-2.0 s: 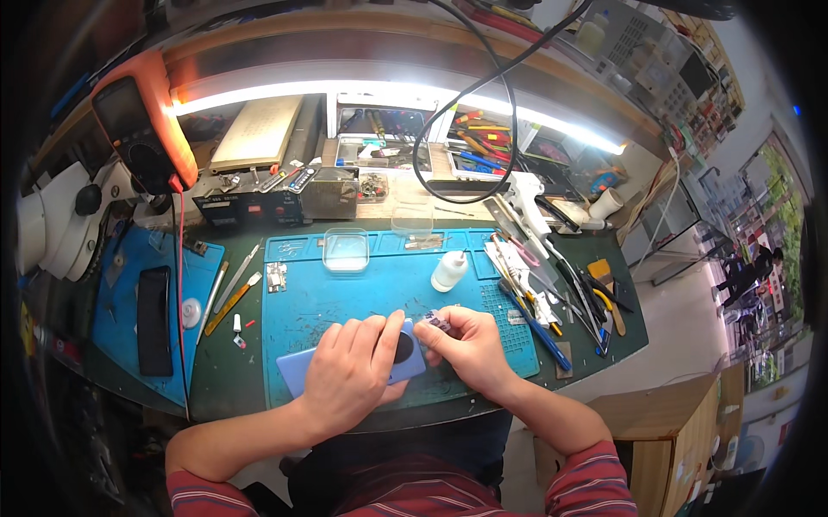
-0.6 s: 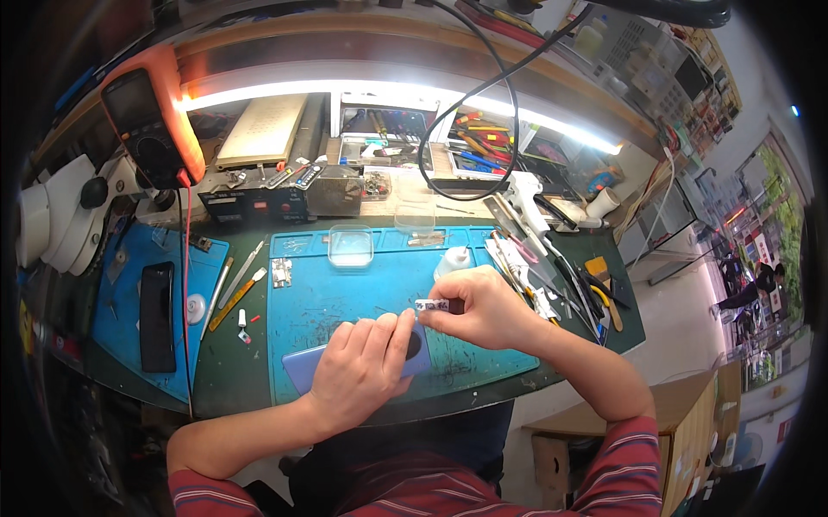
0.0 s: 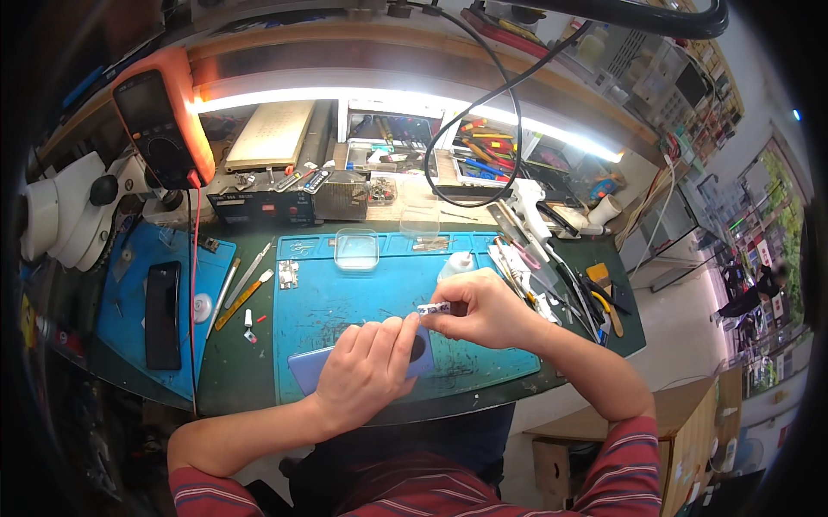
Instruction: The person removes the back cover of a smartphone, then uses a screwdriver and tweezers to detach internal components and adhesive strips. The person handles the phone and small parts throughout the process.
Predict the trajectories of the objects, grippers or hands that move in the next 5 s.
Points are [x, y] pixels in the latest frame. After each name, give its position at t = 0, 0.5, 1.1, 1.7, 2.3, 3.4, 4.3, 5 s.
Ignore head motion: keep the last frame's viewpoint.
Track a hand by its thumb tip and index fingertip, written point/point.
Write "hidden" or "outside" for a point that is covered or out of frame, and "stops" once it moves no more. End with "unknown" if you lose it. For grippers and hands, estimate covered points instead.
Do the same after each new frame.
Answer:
blue smartphone: [361, 362] [361, 364] [362, 368] [325, 309] [333, 288] [340, 289] [331, 288] [345, 295]
blue phone back cover: [361, 362] [361, 364] [362, 368] [325, 309] [333, 288] [340, 289] [331, 288] [345, 295]
small printed plastic pry card: [435, 309] [421, 311] [413, 319] [394, 301] [393, 307] [401, 308] [399, 326] [396, 339]
small white squeeze bottle: [458, 265] [458, 265] [458, 265] [458, 265] [442, 288] [448, 268] stops
left hand: [404, 365]/[411, 314] [408, 370]/[405, 350] [403, 380]/[395, 362] [251, 294]/[297, 270] [285, 252]/[339, 244] [292, 252]/[341, 245] [333, 273]/[336, 256] [356, 289]/[357, 274]
right hand: [426, 323]/[436, 317] [425, 329]/[437, 316] [423, 360]/[418, 325] [380, 336]/[369, 320] [446, 293]/[436, 265] [437, 287]/[442, 247] [384, 339]/[388, 347] [387, 353]/[393, 355]

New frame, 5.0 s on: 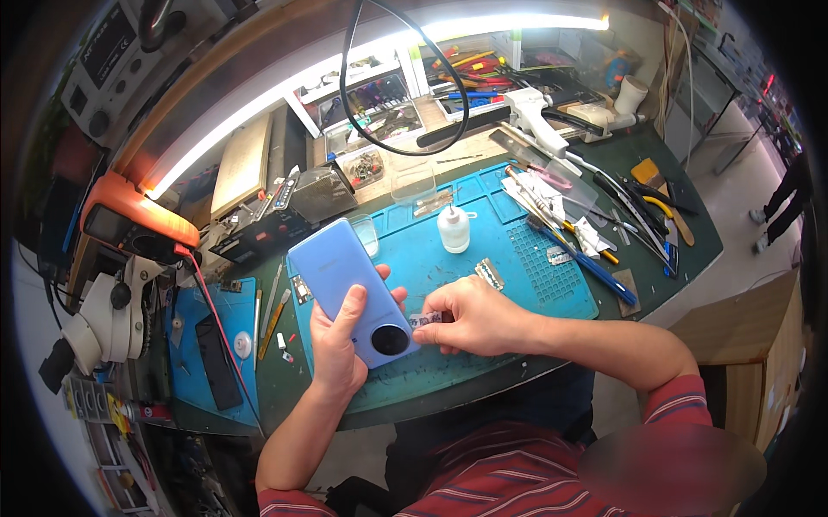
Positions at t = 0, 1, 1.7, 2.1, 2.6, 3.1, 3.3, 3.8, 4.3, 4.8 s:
blue smartphone: [353, 293] [358, 295] [339, 297] [338, 293] [338, 291] [366, 285] [416, 325] [351, 272] stops
blue phone back cover: [353, 293] [358, 295] [339, 297] [338, 293] [338, 291] [366, 285] [361, 282] [349, 272] [351, 269] [342, 268]
small printed plastic pry card: [426, 319] [424, 316] [423, 308] [424, 304] [417, 320] [452, 319] hidden hidden hidden hidden
left hand: [358, 285]/[363, 266] [357, 283]/[362, 264] [327, 280]/[328, 262] [322, 277]/[324, 259] [321, 274]/[324, 256] [372, 306]/[364, 275] [374, 335]/[386, 315] [336, 287]/[285, 209] [349, 280]/[300, 204] [344, 285]/[307, 208]
right hand: [416, 338]/[427, 336] [410, 336]/[430, 338] [405, 325]/[417, 331] [409, 317]/[415, 323] [404, 332]/[411, 337] [444, 307]/[451, 273] [411, 313]/[403, 288] [368, 312]/[348, 247] [369, 310]/[355, 244] [364, 321]/[360, 241]

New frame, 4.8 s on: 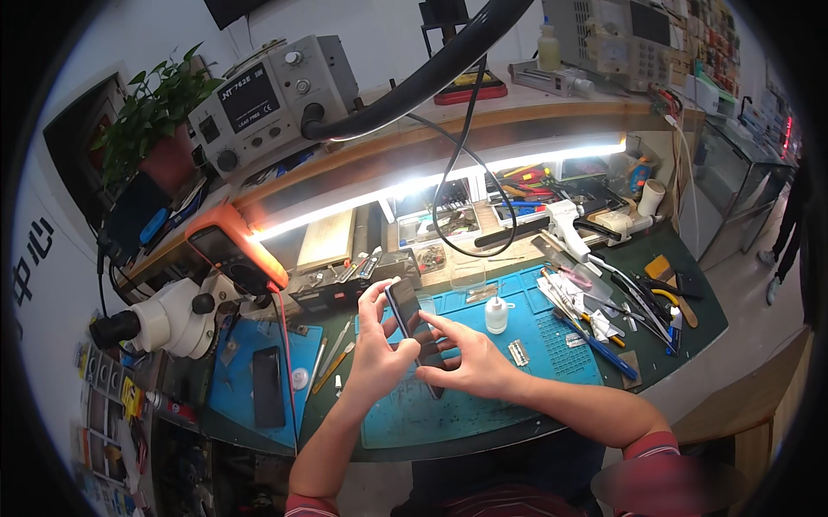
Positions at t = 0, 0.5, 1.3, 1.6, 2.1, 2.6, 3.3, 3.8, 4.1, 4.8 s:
blue smartphone: [414, 333] [414, 334] [417, 336] [417, 336] [425, 339] [443, 337] [438, 341] [438, 338] [440, 337] [455, 324]
blue phone back cover: [408, 331] [408, 332] [411, 333] [411, 334] [412, 337] [410, 349] [392, 357] [386, 357] [387, 358] [307, 359]
left hand: [408, 343]/[388, 281] [411, 341]/[391, 280] [419, 338]/[389, 288] [419, 340]/[390, 291] [416, 338]/[388, 287] [408, 342]/[384, 302] [396, 350]/[396, 330] [389, 351]/[392, 332] [386, 352]/[390, 331] [309, 352]/[307, 328]
right hand: [418, 374]/[422, 313] [422, 375]/[423, 312] [426, 374]/[425, 311] [429, 375]/[428, 314] [431, 369]/[428, 312] [452, 350]/[427, 332] [439, 356]/[427, 338] [445, 352]/[432, 334] [445, 351]/[433, 331] [458, 338]/[446, 326]

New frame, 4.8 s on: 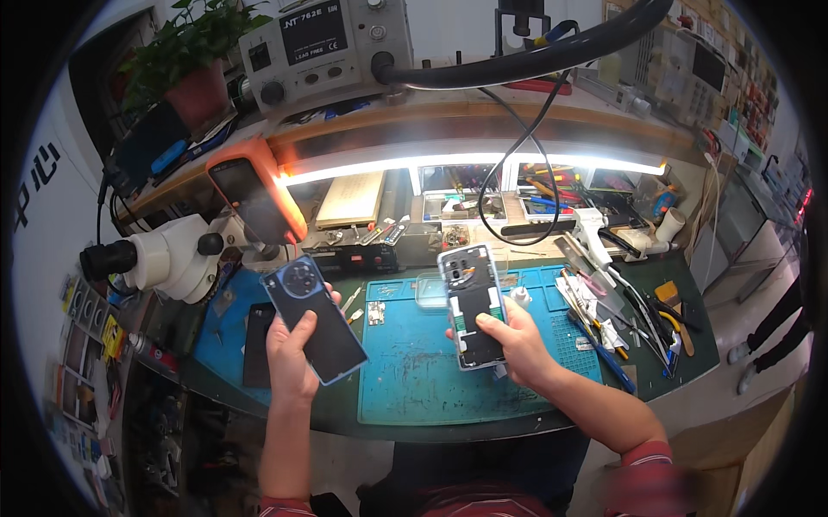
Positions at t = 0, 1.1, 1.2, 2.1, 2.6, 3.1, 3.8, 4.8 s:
blue smartphone: [475, 306] [445, 374] [445, 374] [445, 374] [455, 382] [446, 380] [436, 377] [483, 347]
blue phone back cover: [314, 319] [598, 267] [568, 249] [472, 227] stops
small printed plastic pry card: [499, 371] [499, 371] [499, 371] [499, 371] [499, 371] [499, 371] [508, 359] [532, 298]
small white squeeze bottle: [519, 299] [519, 299] [519, 299] [519, 299] [562, 224] hidden hidden [551, 230]
double-edge razor blade: [530, 346] [530, 346] [530, 346] [530, 346] [530, 346] [528, 343] hidden [551, 312]
left hand: [318, 311]/[320, 286] [425, 364]/[396, 316] [396, 360]/[360, 310] [406, 395]/[385, 339] [441, 403]/[469, 332] [432, 413]/[454, 337] [381, 403]/[388, 324] [436, 383]/[431, 313]
right hand: [475, 322]/[463, 308] [615, 298]/[606, 295] [590, 266]/[582, 265] [539, 271]/[537, 252] [555, 232]/[568, 211] [537, 342]/[539, 325] [519, 366]/[531, 349] [542, 375]/[537, 366]

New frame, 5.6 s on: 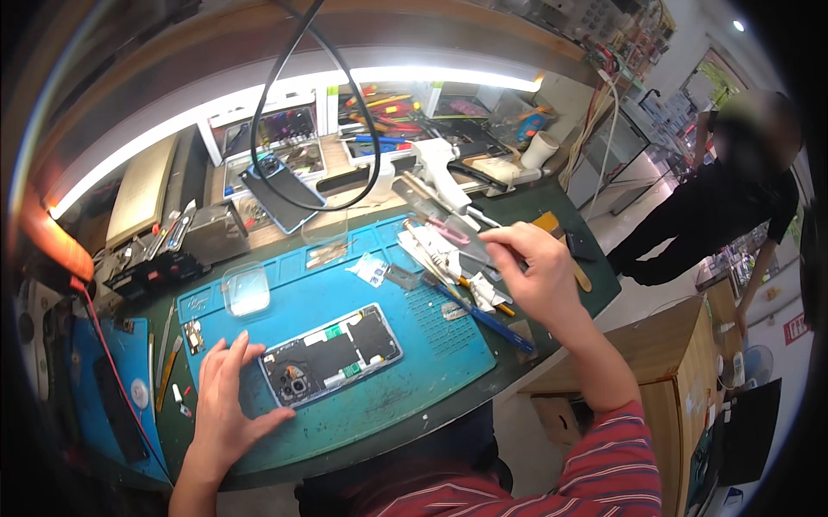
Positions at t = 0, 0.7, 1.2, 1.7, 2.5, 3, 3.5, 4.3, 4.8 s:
blue smartphone: [331, 357] [331, 357] [331, 357] [331, 357] [331, 357] [331, 357] [331, 357] [329, 360] [320, 369]
long blue-handled tool: [492, 321] [508, 256] [508, 292] [508, 292] [508, 292] [508, 292] [508, 292] hidden hidden
dark metal tweezers: hidden hidden hidden [528, 274] [536, 277] [555, 288] [539, 264] [486, 308] hidden
left hand: [287, 416]/[243, 334] [209, 369]/[195, 341] [195, 373]/[185, 343] [199, 386]/[182, 354] [218, 385]/[212, 356] [253, 395]/[234, 356] [301, 429]/[258, 350] [303, 424]/[270, 344] [83, 415]/[69, 395]
right hand: [487, 252]/[482, 247] [526, 265]/[525, 255] [543, 307]/[547, 302] [537, 286]/[543, 277] [544, 303]/[538, 284] [570, 298]/[563, 285] [555, 278]/[550, 272] [494, 320]/[482, 294] [521, 297]/[520, 275]

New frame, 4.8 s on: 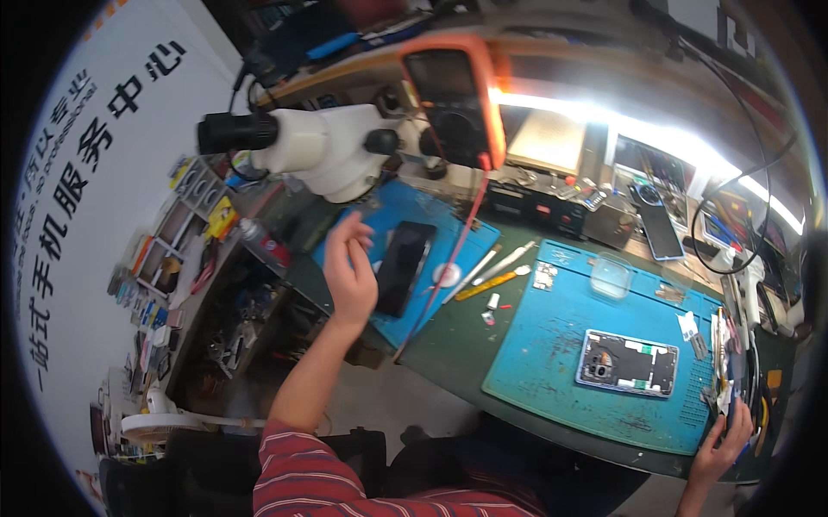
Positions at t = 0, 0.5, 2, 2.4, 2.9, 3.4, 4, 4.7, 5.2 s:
green electric rotary tool: hidden hidden [542, 414] [582, 450] [586, 495] outside outside [613, 503] outside
red and silver spray can: [265, 244] [265, 244] [251, 206] [247, 212] [247, 212] [247, 212] hidden hidden hidden
left hand: [356, 244]/[358, 222] [329, 243]/[318, 233] [270, 205]/[246, 200] [423, 135]/[424, 132] [440, 116]/[438, 119] [445, 115]/[444, 116] [348, 145]/[348, 137] [566, 381]/[600, 313] [550, 466]/[575, 454]
right hand: [728, 423]/[741, 403] [619, 468]/[635, 454] [524, 417]/[545, 396] [545, 458]/[562, 444] [547, 485]/[584, 470] outside/[593, 511] outside/[591, 506] outside/[630, 496] outside/[598, 514]

